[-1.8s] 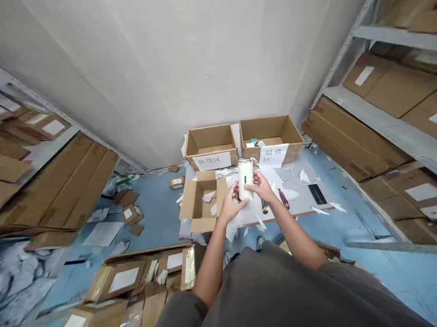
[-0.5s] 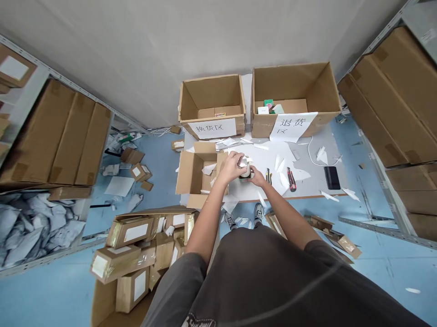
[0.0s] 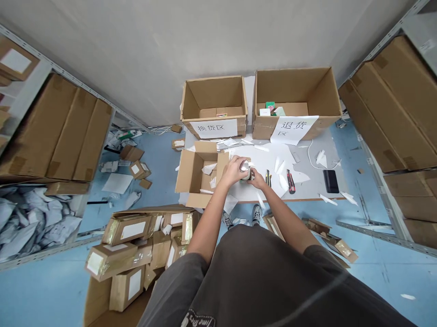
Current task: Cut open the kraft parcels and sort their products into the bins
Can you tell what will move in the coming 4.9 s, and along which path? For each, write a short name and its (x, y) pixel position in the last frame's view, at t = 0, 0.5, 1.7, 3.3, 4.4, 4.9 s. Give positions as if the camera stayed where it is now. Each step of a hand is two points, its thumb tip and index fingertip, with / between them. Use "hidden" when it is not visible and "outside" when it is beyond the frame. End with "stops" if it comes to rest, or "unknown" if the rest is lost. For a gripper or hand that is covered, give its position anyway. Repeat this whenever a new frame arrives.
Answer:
green and white product box: (248, 175) (248, 175) (247, 175) (247, 178) (262, 142) (296, 95)
left hand: (246, 172)/(248, 161) (247, 177)/(250, 170) (239, 175)/(243, 166) (249, 183)/(240, 168) (257, 155)/(254, 134) (312, 93)/(310, 70)
right hand: (246, 182)/(247, 169) (247, 183)/(247, 170) (249, 183)/(249, 174) (248, 186)/(250, 170) (257, 155)/(262, 140) (304, 98)/(318, 76)

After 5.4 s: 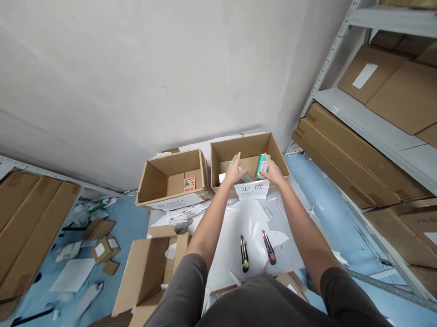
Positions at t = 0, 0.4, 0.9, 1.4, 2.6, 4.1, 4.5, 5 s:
open cardboard box with flaps: (152, 272) (152, 272) (155, 287) (171, 267) outside hidden hidden hidden
left hand: (247, 171)/(240, 152) (210, 192)/(203, 173) (143, 288)/(144, 265) (152, 316)/(159, 308) outside outside outside outside
right hand: (260, 172)/(264, 153) (231, 187)/(231, 168) (156, 275)/(156, 253) (177, 310)/(177, 304) outside outside outside outside

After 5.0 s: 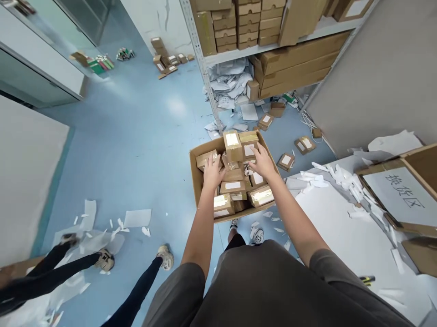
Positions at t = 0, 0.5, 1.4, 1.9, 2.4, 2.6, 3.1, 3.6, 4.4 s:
taped kraft parcel with white label: (233, 145) (229, 140) (231, 146) (229, 149) (237, 149) (265, 152) (356, 227) (350, 236) (345, 219)
left hand: (224, 169)/(220, 155) (232, 157)/(231, 142) (223, 150)/(227, 136) (224, 157)/(221, 144) (232, 157)/(230, 142) (256, 162)/(258, 144) (336, 226)/(353, 212) (331, 233)/(346, 222) (324, 225)/(335, 218)
right hand: (249, 162)/(249, 147) (237, 155)/(233, 141) (243, 154)/(237, 146) (234, 163)/(235, 146) (244, 161)/(246, 143) (270, 169)/(277, 149) (340, 240)/(373, 235) (343, 250)/(358, 239) (321, 232)/(340, 225)

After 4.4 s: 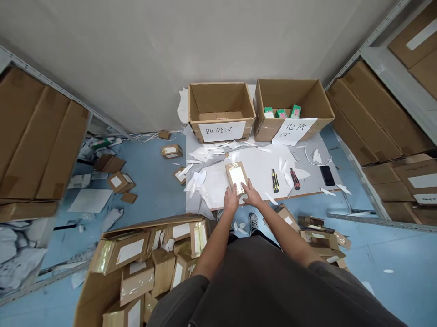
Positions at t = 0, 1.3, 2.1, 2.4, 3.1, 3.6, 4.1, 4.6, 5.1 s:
taped kraft parcel with white label: (237, 178) (245, 170) (244, 181) (242, 177) (243, 177) (243, 166) (246, 180) stops
left hand: (239, 197)/(235, 184) (243, 175)/(240, 167) (238, 176)/(236, 167) (241, 183)/(237, 174) (239, 177)/(235, 168) (244, 181)/(238, 168) (239, 174)/(234, 167) (245, 183)/(238, 174) (250, 195)/(245, 182)
right hand: (245, 200)/(241, 182) (251, 172)/(247, 164) (251, 173)/(245, 166) (249, 178)/(244, 170) (250, 174)/(247, 163) (252, 179)/(246, 168) (251, 169)/(246, 163) (254, 183)/(251, 170) (256, 193)/(252, 179)

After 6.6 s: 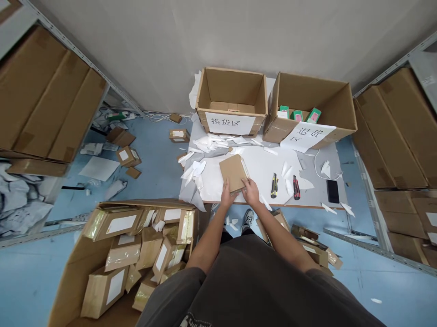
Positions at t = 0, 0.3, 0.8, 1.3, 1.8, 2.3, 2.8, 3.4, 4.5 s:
taped kraft parcel with white label: (234, 173) (243, 175) (243, 176) (239, 177) (237, 173) (236, 172) (237, 173) (236, 176) (239, 177)
yellow and black utility knife: (274, 185) (274, 185) (274, 185) (274, 185) (274, 185) (274, 185) (276, 181) hidden (253, 191)
left hand: (238, 192)/(227, 177) (239, 194)/(231, 180) (243, 195)/(239, 178) (237, 195)/(229, 180) (241, 191)/(230, 176) (243, 191)/(233, 173) (233, 175)/(226, 159) (231, 178)/(223, 165) (233, 176)/(225, 165)
right hand: (244, 189)/(241, 179) (241, 196)/(233, 185) (249, 195)/(249, 182) (246, 195)/(246, 182) (245, 191)/(243, 181) (254, 187)/(253, 177) (274, 185)/(277, 182) (234, 171)/(232, 163) (261, 200)/(254, 188)

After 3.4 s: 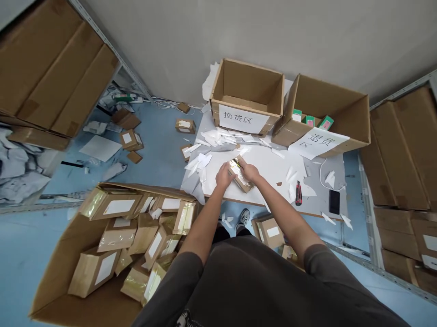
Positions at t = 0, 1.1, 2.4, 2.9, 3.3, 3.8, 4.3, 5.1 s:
taped kraft parcel with white label: (240, 174) (244, 176) (244, 181) stops
yellow and black utility knife: hidden (258, 191) (271, 191) (266, 187) (265, 188) (268, 193) (267, 189) (267, 183)
left hand: (236, 175)/(229, 161) (238, 173)/(231, 162) (255, 194)/(254, 182) (252, 193)/(255, 184) (251, 194)/(254, 179) (254, 185)/(254, 175) (249, 182)/(251, 172) (249, 183)/(250, 177)
right hand: (240, 168)/(238, 160) (264, 201)/(257, 189) (271, 194)/(268, 190) (267, 188)/(267, 188) (266, 188)/(266, 190) (268, 194)/(267, 197) (267, 191)/(265, 187) (268, 185)/(266, 182)

